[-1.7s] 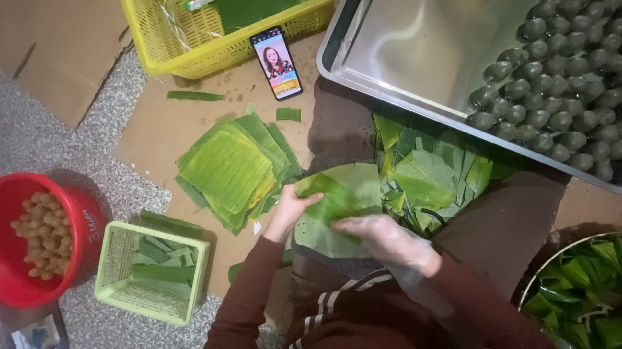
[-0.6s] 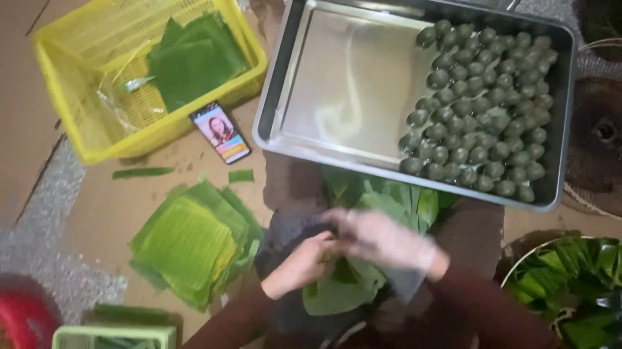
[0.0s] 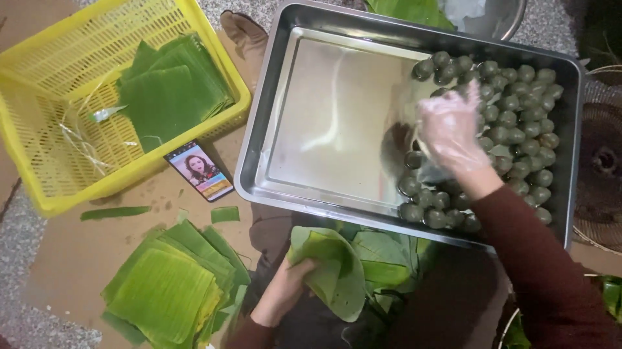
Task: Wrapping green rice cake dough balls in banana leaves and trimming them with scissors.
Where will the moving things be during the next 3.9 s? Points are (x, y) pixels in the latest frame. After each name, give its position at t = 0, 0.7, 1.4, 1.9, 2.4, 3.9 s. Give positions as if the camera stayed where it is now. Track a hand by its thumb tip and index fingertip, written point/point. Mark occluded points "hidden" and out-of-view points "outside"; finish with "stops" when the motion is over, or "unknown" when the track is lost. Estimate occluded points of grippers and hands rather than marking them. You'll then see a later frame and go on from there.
layered banana leaf wrapper: (332, 269) (355, 285) (362, 276) (358, 238) (352, 242) outside
green dough ball: hidden (362, 178) (399, 118) (390, 111) (341, 238) hidden
left hand: (314, 263)/(323, 248) (335, 280)/(341, 263) (340, 279)/(347, 269) (343, 246)/(340, 236) (335, 249)/(336, 236) outside
right hand: (427, 125)/(425, 119) (411, 153)/(403, 137) (404, 133)/(405, 106) (407, 107)/(401, 103) (369, 250)/(363, 227) outside

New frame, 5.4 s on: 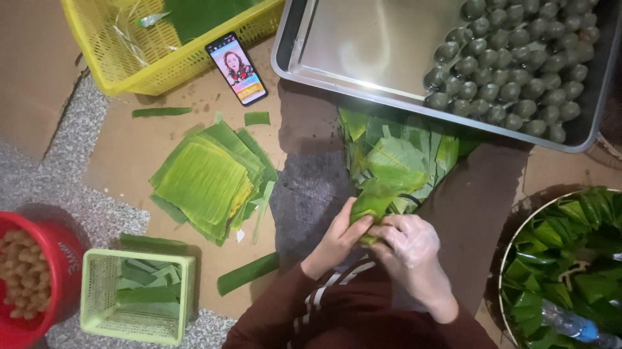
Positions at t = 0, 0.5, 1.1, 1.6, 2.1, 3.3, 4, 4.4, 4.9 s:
black scissors: (408, 200) (408, 200) (408, 200) (399, 198) (397, 240) (386, 185) stops
layered banana leaf wrapper: (374, 208) (387, 231) (392, 213) (369, 220) (361, 216) (606, 243) hidden hidden hidden
left hand: (368, 220)/(375, 208) (384, 240)/(385, 227) (394, 246)/(381, 194) (361, 231)/(359, 210) (357, 229)/(360, 217) (443, 250)/(462, 221) (376, 213)/(382, 189) (256, 204)/(233, 176) (244, 197)/(235, 176)
right hand: (371, 244)/(372, 231) (373, 233)/(378, 220) (400, 204)/(396, 208) (402, 204)/(403, 207) (397, 272)/(397, 233) (597, 253)/(615, 238) (590, 247)/(594, 236) (463, 180)/(467, 157) (398, 154)/(393, 149)

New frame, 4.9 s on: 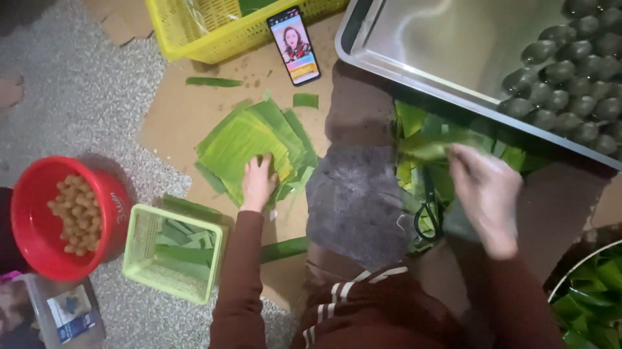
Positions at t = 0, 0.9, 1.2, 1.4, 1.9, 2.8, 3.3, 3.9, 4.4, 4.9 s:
pale square banana leaf: (241, 153) (242, 149) (336, 203) (363, 208) (359, 204) (353, 202) (347, 203) (388, 222) (406, 170) (413, 165)
bright green banana leaf piece: hidden hidden (427, 217) (468, 202) (361, 199) (357, 188) (354, 201) (388, 227) (408, 169) (414, 166)
left hand: (276, 177)/(270, 154) (270, 173)/(256, 171) (318, 186)/(315, 165) (328, 199)/(328, 176) (343, 209)/(338, 193) (324, 189)/(316, 186) (342, 199)/(335, 178) (396, 219)/(406, 205) (391, 164)/(398, 162) (398, 159)/(405, 155)
right hand: (452, 157)/(447, 151) (403, 247)/(422, 216) (433, 232)/(434, 226) (475, 218)/(476, 211) (356, 228)/(360, 222) (349, 229)/(350, 231) (375, 214)/(371, 197) (398, 212)/(394, 166) (504, 47)/(506, 47) (442, 69)/(451, 54)

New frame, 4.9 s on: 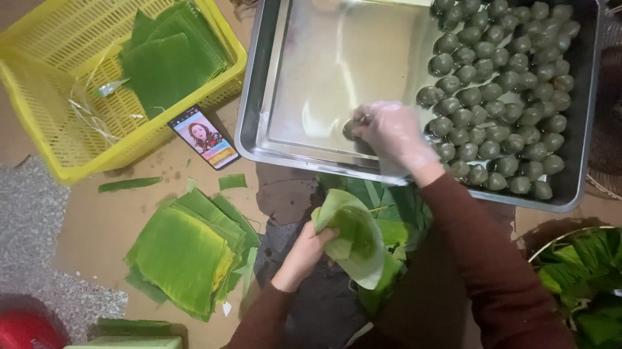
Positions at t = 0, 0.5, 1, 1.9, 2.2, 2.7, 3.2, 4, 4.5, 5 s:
pale square banana leaf: (352, 236) (347, 206) (350, 221) (360, 293) (357, 289) (372, 310) (386, 322) (394, 333) (377, 299) (385, 315)
bright green banana leaf piece: (354, 233) (349, 206) (351, 222) hidden hidden hidden hidden hidden hidden hidden
green dough ball: (354, 130) (360, 127) (347, 222) hidden hidden hidden hidden hidden hidden hidden
left hand: (337, 230)/(343, 222) (336, 216)/(337, 207) (336, 237)/(339, 217) (360, 299)/(378, 300) (348, 294)/(358, 291) (370, 323)/(375, 282) outside/(381, 293) (393, 344)/(400, 300) (369, 311)/(372, 283) (391, 332)/(389, 315)
right hand: (355, 136)/(359, 122) (360, 141)/(360, 120) (402, 218)/(395, 198) (393, 316)/(402, 304) (381, 328)/(383, 319) (382, 322)/(384, 298) (384, 323)/(390, 295) (378, 338)/(377, 322) (375, 339)/(380, 332) (373, 320)/(379, 302)

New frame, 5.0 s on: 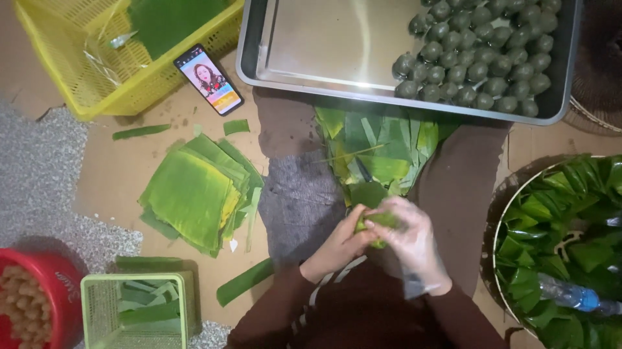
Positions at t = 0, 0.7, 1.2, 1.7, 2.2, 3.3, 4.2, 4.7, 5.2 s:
black scissors: (364, 174) (364, 174) (378, 188) (388, 199) (418, 215) (381, 186) stops
pale square banana leaf: (374, 221) (345, 204) (330, 208) (352, 205) (357, 187) (468, 242) (566, 244) hidden hidden
left hand: (378, 232)/(378, 223) (340, 215)/(339, 190) (328, 222)/(331, 195) (346, 225)/(354, 204) (357, 207)/(365, 188) (417, 258)/(441, 216) (306, 198)/(305, 172) (231, 204)/(212, 183) (223, 199)/(219, 187)
right hand: (363, 226)/(369, 212) (372, 214)/(371, 207) (392, 194)/(387, 186) (397, 200)/(395, 206) (419, 255)/(410, 212) (470, 258)/(476, 236) (571, 258)/(571, 230) (404, 136)/(409, 135) (401, 161)/(392, 155)

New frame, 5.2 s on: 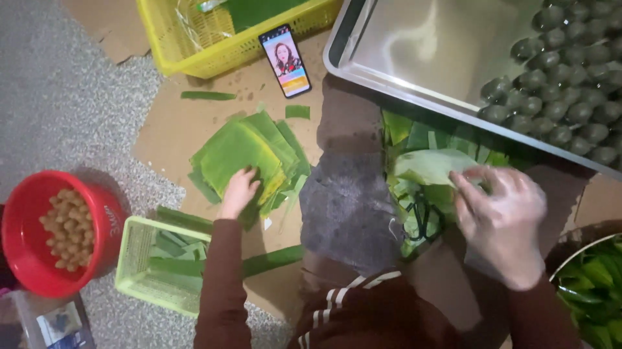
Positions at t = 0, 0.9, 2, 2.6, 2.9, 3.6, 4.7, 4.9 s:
small banana leaf sheet: (236, 161) (297, 205) (336, 207) (351, 209) (361, 203) (390, 183) (388, 144) (395, 142)
large rounded banana leaf: (434, 167) (423, 263) (339, 220) (344, 227) (361, 233) (377, 218) (379, 176) (388, 174)
green dough ball: hidden hidden hidden hidden hidden (484, 108) (435, 85) (459, 65)
left hand: (260, 181)/(258, 169) (283, 190)/(280, 187) (318, 209)/(319, 208) (323, 207)/(321, 203) (351, 220)/(362, 207) (368, 182)/(378, 178) (372, 165)/(380, 158) (377, 166)/(386, 157)
right hand: (462, 190)/(454, 181) (459, 277)/(470, 234) (415, 187)/(412, 207) (370, 231)/(368, 211) (359, 237)/(353, 232) (484, 101)/(502, 85) (449, 84)/(451, 80) (461, 71)/(465, 61)

